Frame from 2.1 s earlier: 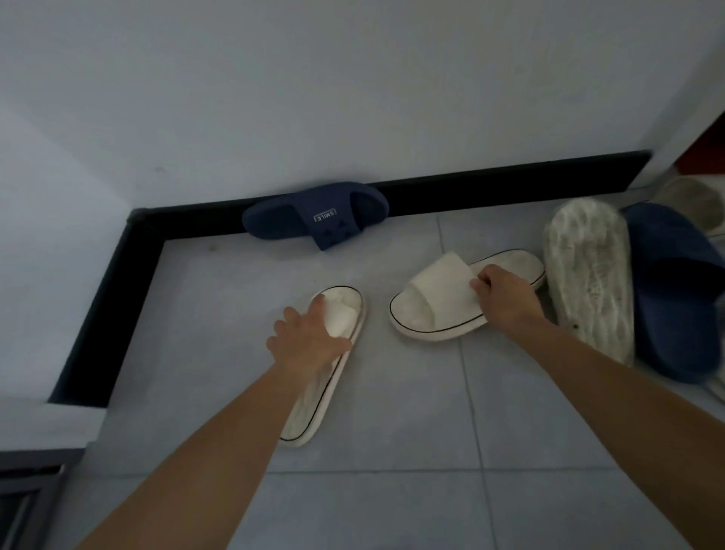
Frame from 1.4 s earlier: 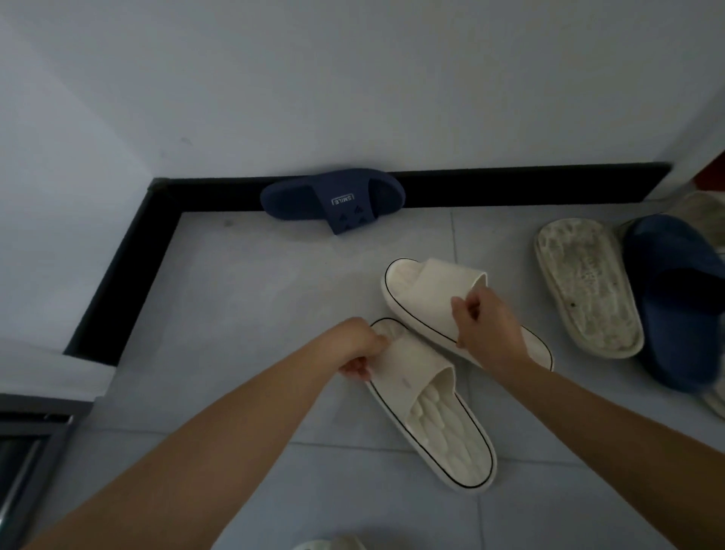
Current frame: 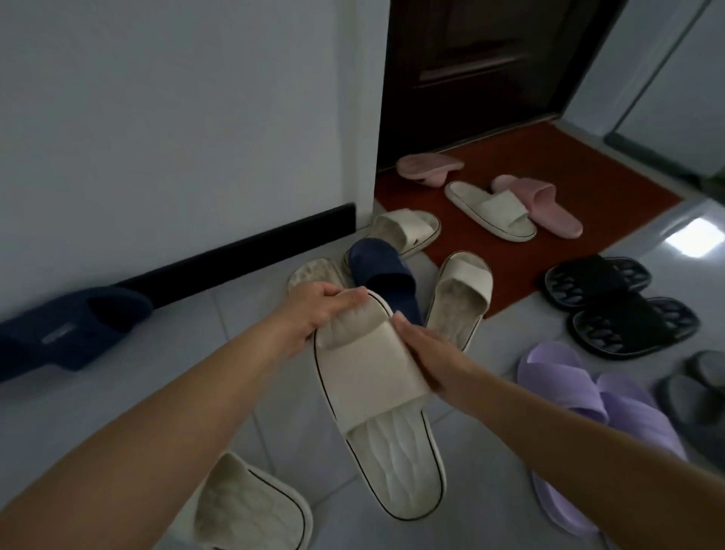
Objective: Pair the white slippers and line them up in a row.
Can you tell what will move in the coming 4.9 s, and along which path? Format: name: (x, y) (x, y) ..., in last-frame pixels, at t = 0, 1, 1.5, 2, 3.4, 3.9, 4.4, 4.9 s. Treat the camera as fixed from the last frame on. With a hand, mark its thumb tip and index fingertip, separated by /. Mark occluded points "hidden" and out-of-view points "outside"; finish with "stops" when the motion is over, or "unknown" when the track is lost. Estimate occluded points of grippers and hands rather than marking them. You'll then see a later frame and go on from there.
white slipper with black trim and marked strap: (240, 513) (240, 513) (240, 513) (240, 513) (240, 513) (240, 513) (230, 499) outside
white slipper with black trim: (377, 403) (405, 306) (424, 268) (357, 296) outside stops
white slipper with dirty sole: (316, 284) (316, 284) (316, 284) (316, 284) (316, 284) (316, 284) (328, 314) (302, 475)
white slipper with black trim: (489, 211) (489, 211) (496, 205) (443, 189) outside outside stops
left hand: (372, 293)/(365, 304) (378, 243)/(382, 247) (381, 223)/(384, 231) (302, 245)/(308, 250) outside outside (215, 490)/(190, 451) (194, 547)/(193, 495)
right hand: (388, 319)/(376, 340) (522, 242)/(526, 254) (515, 209)/(512, 213) (467, 151)/(467, 166) outside (295, 516)/(297, 488) (352, 345)/(360, 360) outside/(340, 527)

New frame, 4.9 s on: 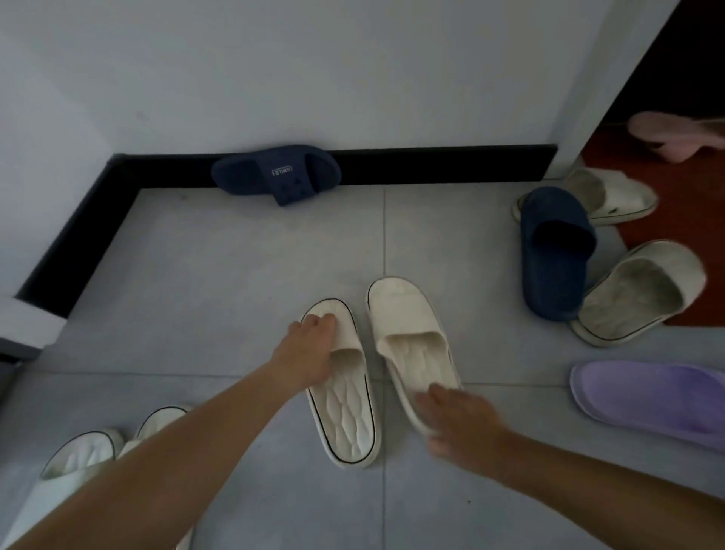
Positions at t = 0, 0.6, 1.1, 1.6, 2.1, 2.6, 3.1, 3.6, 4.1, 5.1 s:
white slipper with black trim and marked strap: (340, 382) (336, 401) (273, 522) (257, 522) (257, 522) (298, 444) (417, 377) (440, 374) (411, 400) (247, 502)
white slipper with dirty sole: (412, 352) (406, 374) (359, 504) (350, 519) (352, 513) (391, 402) (418, 317) stops
worn white slipper with black trim: (639, 293) (639, 293) (639, 293) (639, 293) (639, 293) (639, 293) (639, 293) (633, 297) (642, 295) (320, 495)
left hand: (319, 353)/(328, 322) (342, 377)/(337, 334) (277, 507)/(296, 433) (255, 495)/(261, 394) (215, 524)/(221, 404) (325, 444)/(326, 367) (425, 374)/(457, 318) (450, 372)/(476, 310) (421, 371)/(446, 300) (251, 473)/(268, 405)
right hand: (437, 444)/(425, 410) (386, 362)/(391, 312) (346, 501)/(354, 427) (322, 527)/(325, 428) (311, 497)/(311, 425) (369, 385)/(370, 321) (678, 301)/(708, 289) (687, 311)/(680, 305) (708, 268)/(704, 260) (353, 491)/(326, 445)

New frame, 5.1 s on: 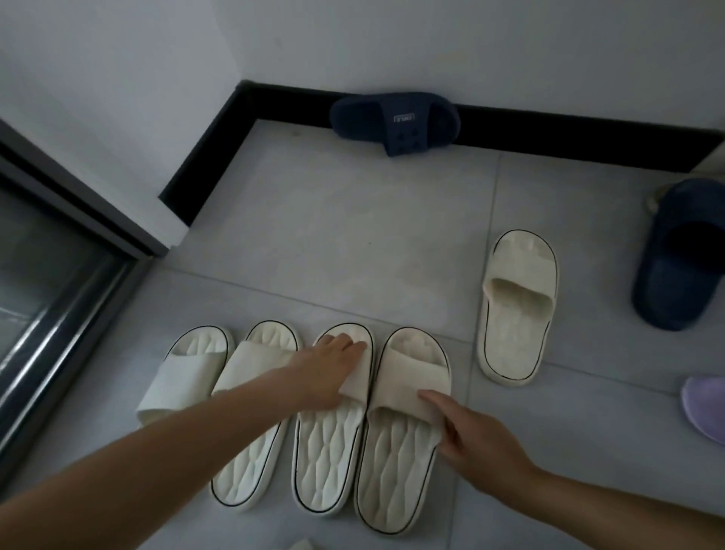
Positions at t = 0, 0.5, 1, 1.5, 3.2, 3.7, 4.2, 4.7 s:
white slipper with dirty sole: (518, 306) (518, 306) (515, 310) (503, 304) (526, 310) (514, 309) (635, 472) (614, 474)
white slipper with grimy footbed: outside outside outside outside (694, 109) (422, 324) (498, 425) (501, 439)
left hand: (342, 394)/(362, 340) (441, 374)/(430, 294) (547, 317)/(547, 253) (548, 315)/(544, 257) (590, 297)/(554, 248) (441, 286)/(431, 272) (506, 398)/(497, 385) (484, 420)/(516, 368)
right hand: (438, 433)/(417, 387) (531, 299)/(545, 266) (604, 279)/(622, 266) outside outside (533, 299)/(531, 252) (653, 433)/(647, 406) (665, 463)/(638, 386)

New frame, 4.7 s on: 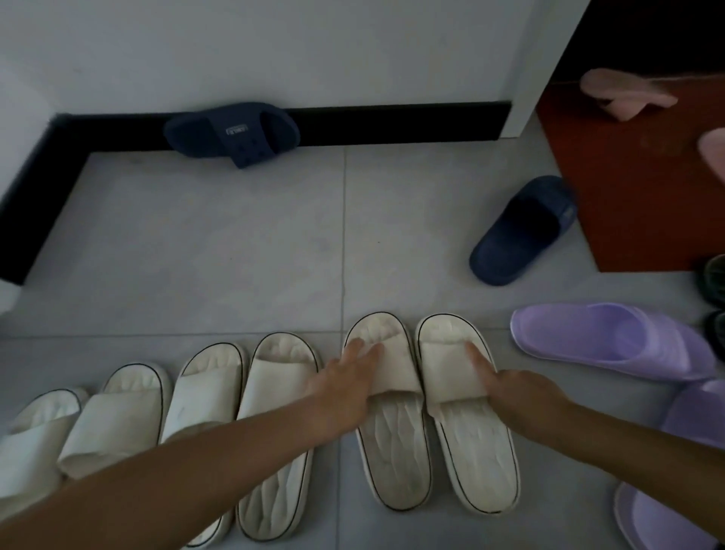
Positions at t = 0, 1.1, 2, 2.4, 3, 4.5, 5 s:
white slipper with black trim: (34, 454) (34, 454) (18, 497) (27, 492) (38, 422) (44, 424) (44, 424)
white slipper with dirty sole: (468, 412) (460, 433) (347, 397) (287, 378) (287, 378) (287, 378) (252, 384)
white slipper with black trim: (116, 431) (116, 431) (151, 459) (147, 463) (125, 425) (101, 428) (101, 428)
white slipper with grimy footbed: (387, 411) (382, 435) hidden hidden hidden (365, 432) (365, 432)
left hand: (355, 400)/(377, 344) (391, 425)/(387, 351) (85, 499)/(40, 486) (100, 472)/(68, 490) (85, 410)/(78, 428) (243, 424)/(234, 380) (228, 432)/(224, 397)
right hand: (501, 389)/(471, 331) (449, 431)/(437, 352) (97, 475)/(111, 401) (84, 459)/(116, 396) (111, 419)/(126, 363) (456, 377)/(451, 357) unknown

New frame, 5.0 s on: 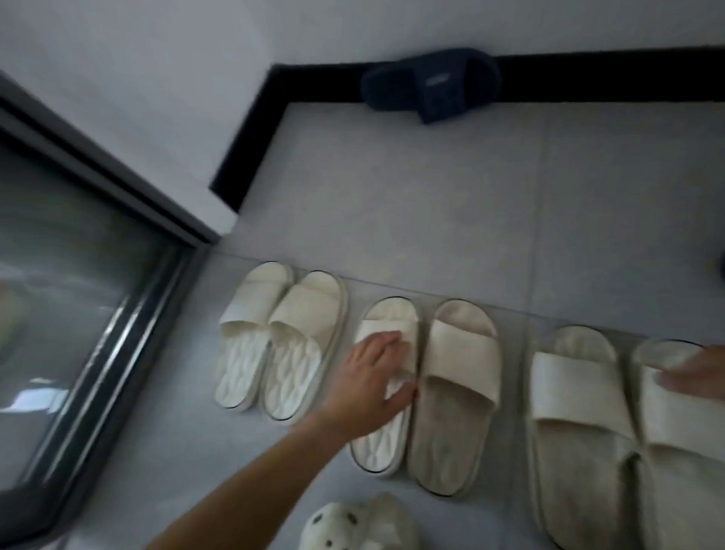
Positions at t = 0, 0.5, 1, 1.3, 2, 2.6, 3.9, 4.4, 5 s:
white slipper with dirty sole: (495, 347) (484, 344) (315, 336) (292, 346) (299, 368) (302, 349) (302, 349) (302, 349) (295, 360)
white slipper with black trim: (302, 345) (301, 340) (180, 360) (141, 368) (247, 333) (592, 378) (657, 419) stops
worn white slipper with black trim: (455, 397) (455, 397) (455, 397) (455, 397) (455, 397) (455, 397) (455, 397) (444, 398) (436, 351)
left hand: (412, 382)/(404, 348) (302, 334)/(307, 348) (188, 340)/(190, 371) (138, 344)/(151, 374) (242, 310)/(254, 334) (648, 368)/(648, 421) (417, 401)/(406, 307) (397, 374)/(398, 307) (277, 354)/(260, 348)

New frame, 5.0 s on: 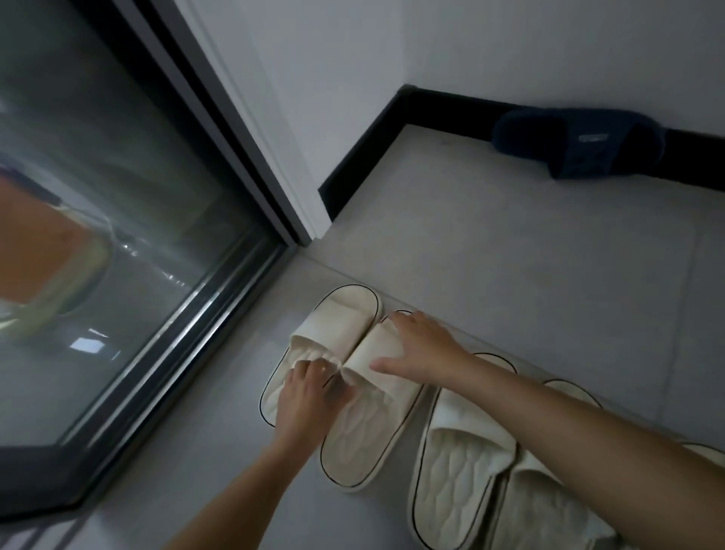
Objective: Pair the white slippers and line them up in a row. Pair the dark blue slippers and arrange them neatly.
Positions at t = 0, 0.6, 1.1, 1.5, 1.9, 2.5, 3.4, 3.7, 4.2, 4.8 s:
white slipper with black trim: (319, 352) (301, 346) (322, 281) (322, 281) (322, 281) hidden hidden hidden hidden hidden
white slipper with dirty sole: (374, 399) (356, 376) (370, 307) (370, 307) (370, 307) (370, 307) (370, 307) (370, 307) (370, 307) hidden
dark blue slipper with white logo: (579, 139) (579, 139) (579, 139) (579, 139) (574, 141) (690, 311) outside outside (702, 344) (660, 274)
left hand: (350, 384)/(331, 370) (325, 347)/(321, 344) (364, 313)/(347, 299) (574, 282)/(540, 221) (542, 309)/(525, 246) (687, 362)/(667, 333) outside outside outside outside
right hand: (367, 363)/(389, 317) (336, 327)/(349, 298) (450, 290)/(464, 262) (596, 181)/(625, 164) (584, 154)/(607, 153) outside outside outside outside outside

